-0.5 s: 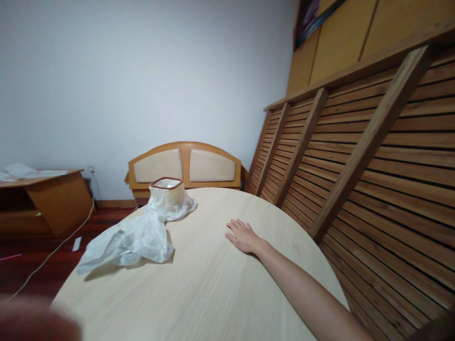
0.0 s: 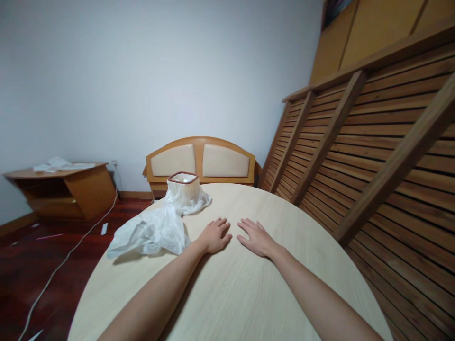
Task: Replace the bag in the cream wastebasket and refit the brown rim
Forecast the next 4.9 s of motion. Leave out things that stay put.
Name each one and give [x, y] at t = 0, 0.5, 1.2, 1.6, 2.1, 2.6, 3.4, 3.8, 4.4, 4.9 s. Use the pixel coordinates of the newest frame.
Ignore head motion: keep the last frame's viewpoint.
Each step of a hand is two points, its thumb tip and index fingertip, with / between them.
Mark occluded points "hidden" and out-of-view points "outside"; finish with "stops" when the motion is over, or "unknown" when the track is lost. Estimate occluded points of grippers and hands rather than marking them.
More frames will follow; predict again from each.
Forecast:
cream wastebasket: [183, 189] [183, 189] [183, 189] [183, 189] [183, 189] [183, 189] [183, 189] [186, 191] [191, 191] [220, 202]
brown wastebasket rim: [183, 178] [183, 178] [183, 178] [183, 178] [183, 178] [183, 178] [183, 178] [182, 178] [189, 178] [217, 187]
white bin liner with paper scraps: [188, 198] [188, 198] [188, 198] [188, 198] [188, 198] [188, 198] [188, 198] [192, 201] [198, 202] [225, 215]
left hand: [230, 236]/[230, 228] [230, 243]/[232, 231] [230, 244]/[232, 232] [230, 243]/[232, 232] [230, 243]/[232, 232] [230, 244]/[232, 231] [211, 205]/[211, 202] [189, 186]/[190, 179] [191, 185]/[196, 185] [218, 195]/[221, 195]

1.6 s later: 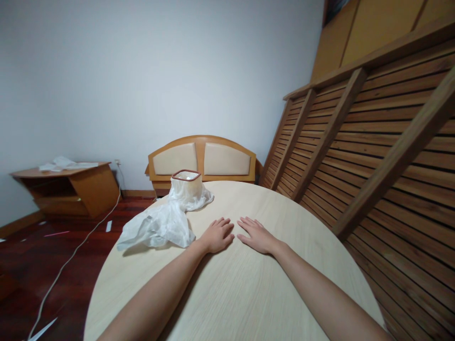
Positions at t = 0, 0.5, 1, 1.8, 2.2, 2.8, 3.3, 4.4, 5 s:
cream wastebasket: [187, 188] [187, 188] [187, 188] [187, 188] [190, 187] [195, 188] [223, 198] [248, 234] [248, 235]
brown wastebasket rim: [186, 175] [186, 175] [186, 175] [186, 175] [186, 175] [192, 176] [220, 184] [247, 210] [247, 211]
white bin liner with paper scraps: [191, 196] [191, 196] [191, 196] [191, 196] [196, 197] [202, 197] [228, 208] [253, 249] [254, 250]
left hand: [233, 236]/[234, 226] [233, 236]/[234, 226] [233, 237]/[234, 225] [214, 201]/[214, 197] [193, 183]/[194, 176] [195, 182]/[199, 182] [221, 191]/[224, 191] [242, 227]/[245, 227] [236, 204]/[236, 201]

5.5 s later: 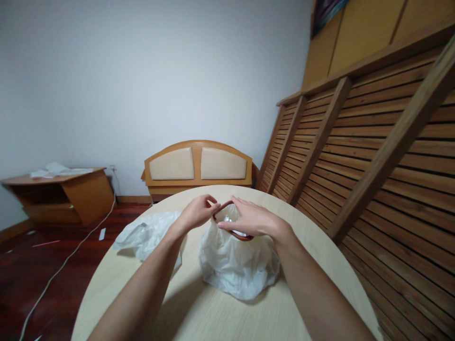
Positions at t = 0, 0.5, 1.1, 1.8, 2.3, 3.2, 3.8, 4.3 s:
cream wastebasket: [237, 246] [230, 244] [230, 244] [229, 247] [228, 245] [226, 240] [230, 237] [228, 228]
brown wastebasket rim: [235, 221] [229, 217] [228, 217] [226, 218] [226, 219] [225, 215] [239, 199] [276, 206]
white bin liner with paper scraps: [239, 265] [230, 265] [231, 261] [229, 266] [230, 268] [229, 266] [233, 263] [232, 250]
left hand: [220, 204]/[217, 205] [215, 208]/[221, 203] [222, 233]/[223, 198] [223, 240]/[211, 199] [218, 236]/[209, 201] [217, 235]/[209, 202] [221, 234]/[225, 231] [218, 226]/[224, 221]
right hand: [218, 226]/[228, 199] [218, 240]/[217, 204] [224, 235]/[217, 202] [221, 241]/[214, 206] [220, 240]/[211, 205] [219, 236]/[212, 204] [232, 217]/[228, 188] [257, 205]/[271, 201]

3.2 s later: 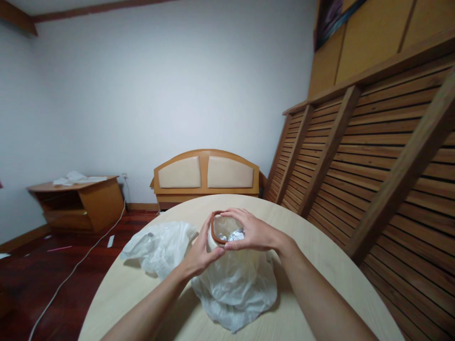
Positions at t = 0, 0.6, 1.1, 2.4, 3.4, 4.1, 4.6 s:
cream wastebasket: [232, 256] [236, 253] [234, 242] [234, 241] stops
brown wastebasket rim: [230, 229] [245, 212] [285, 218] [285, 226] stops
white bin liner with paper scraps: [235, 285] [239, 282] [238, 267] [237, 266] [237, 264] [234, 262] [233, 258]
left hand: [222, 249]/[215, 213] [227, 248]/[230, 246] [223, 239]/[229, 235] [223, 239]/[229, 234] [223, 239]/[229, 235] [223, 243]/[226, 222] [220, 239]/[223, 226]
right hand: [224, 251]/[218, 216] [238, 231]/[234, 200] [264, 217]/[279, 214] [276, 232]/[273, 231] [261, 225]/[255, 220] [249, 237]/[245, 223] [254, 235]/[248, 217]

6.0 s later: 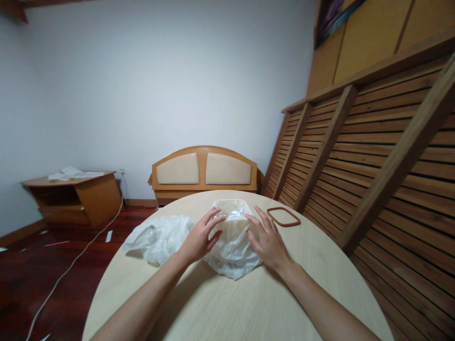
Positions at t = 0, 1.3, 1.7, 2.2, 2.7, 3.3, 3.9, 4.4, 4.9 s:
white bin liner with paper scraps: [232, 244] [231, 237] [231, 237] [232, 228] [234, 230] [237, 229] [236, 227] stops
left hand: [219, 231]/[227, 218] [234, 273]/[235, 277] [235, 272]/[238, 274] [233, 249]/[235, 247] [231, 240]/[232, 238] [222, 239]/[224, 237] [211, 219]/[212, 219] [210, 220]/[212, 219] [215, 221]/[218, 223]
right hand: [250, 230]/[244, 215] [258, 231]/[253, 215] [256, 234]/[249, 223] [243, 248]/[241, 244] [251, 234]/[249, 236] [263, 221]/[262, 223] [264, 224]/[256, 225] [255, 226]/[250, 214] [251, 228]/[243, 218]

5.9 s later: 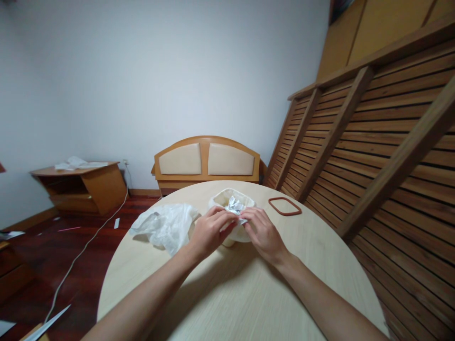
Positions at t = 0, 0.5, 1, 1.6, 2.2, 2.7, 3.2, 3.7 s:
left hand: [235, 223]/[239, 220] [234, 229]/[244, 224] [235, 232]/[236, 226] [228, 225]/[231, 226] [232, 224]/[235, 224] [238, 230]/[238, 223] [230, 226]/[230, 226] [230, 221]/[232, 221]
right hand: [245, 222]/[238, 218] [247, 222]/[242, 218] [254, 220]/[249, 216] [255, 219]/[249, 214] [254, 223]/[245, 207] [251, 223]/[246, 221] [259, 218]/[255, 215] [253, 223]/[249, 213]

